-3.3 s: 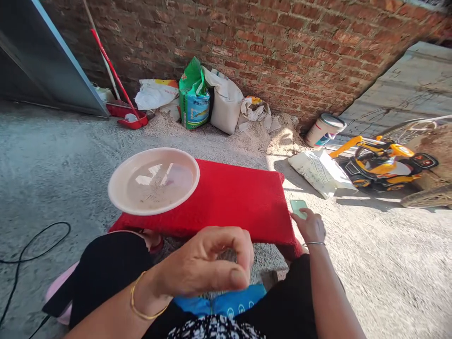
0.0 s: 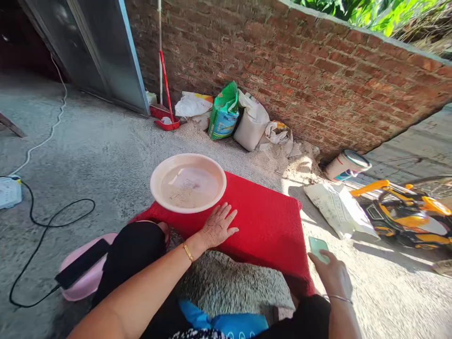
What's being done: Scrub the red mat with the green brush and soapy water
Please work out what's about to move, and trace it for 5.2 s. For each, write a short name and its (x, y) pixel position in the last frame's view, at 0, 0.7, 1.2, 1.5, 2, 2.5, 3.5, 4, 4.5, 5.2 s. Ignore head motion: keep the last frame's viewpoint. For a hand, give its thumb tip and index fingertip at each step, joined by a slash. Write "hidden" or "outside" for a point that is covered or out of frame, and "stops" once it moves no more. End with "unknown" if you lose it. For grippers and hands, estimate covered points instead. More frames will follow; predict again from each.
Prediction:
light green scrub brush: hidden (262, 200) (293, 211) (236, 188) (299, 209) (259, 185) (285, 186) (225, 166) (236, 174) (252, 186)

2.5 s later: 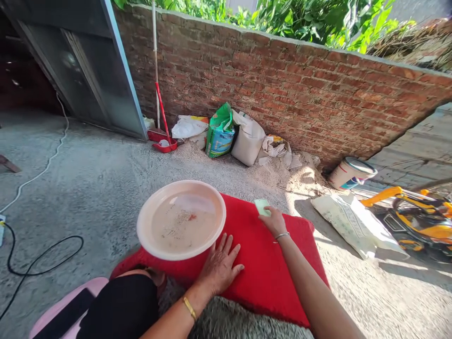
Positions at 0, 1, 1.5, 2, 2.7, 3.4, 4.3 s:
light green scrub brush: (263, 208) (292, 206) (224, 189) (236, 197) (255, 209) (240, 220) (284, 254)
left hand: (243, 267)/(240, 246) (242, 266)/(240, 246) (241, 266)/(240, 246) (241, 262)/(240, 245) (241, 262)/(240, 244) (240, 272)/(242, 268) outside
right hand: (261, 215)/(264, 208) (290, 211)/(291, 210) (227, 193)/(226, 193) unknown

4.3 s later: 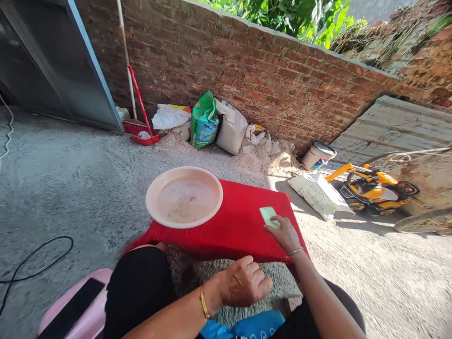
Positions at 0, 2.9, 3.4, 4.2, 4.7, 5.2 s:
light green scrub brush: (270, 218) (251, 256) (236, 258) (247, 232) (223, 210) (331, 248)
left hand: (264, 285)/(262, 283) (238, 316)/(236, 311) (243, 321)/(243, 315) (242, 320)/(242, 310) (244, 312)/(243, 304) (248, 284)/(247, 284)
right hand: (267, 225)/(271, 221) (256, 270)/(253, 256) (247, 267)/(240, 266) (244, 238)/(249, 236) (217, 219)/(225, 216) (319, 248)/(329, 254)

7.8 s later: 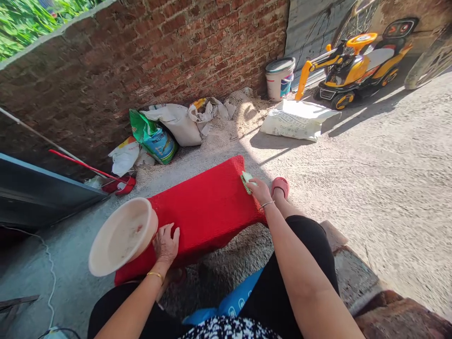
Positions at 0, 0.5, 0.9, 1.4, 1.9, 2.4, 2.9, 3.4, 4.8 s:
light green scrub brush: (247, 182) (248, 177) (249, 172) (251, 167) (251, 166) (251, 164) (213, 194) hidden hidden

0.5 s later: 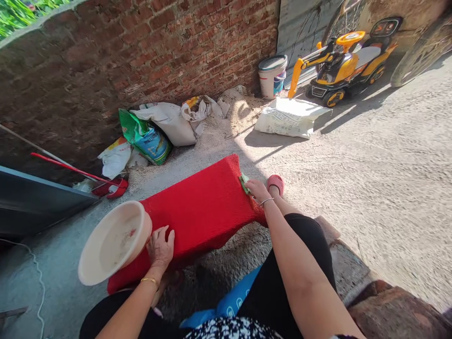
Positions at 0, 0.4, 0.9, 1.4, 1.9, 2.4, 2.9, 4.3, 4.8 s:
light green scrub brush: (244, 175) (245, 171) (246, 166) (246, 164) (246, 163) (208, 194) hidden hidden (166, 190)

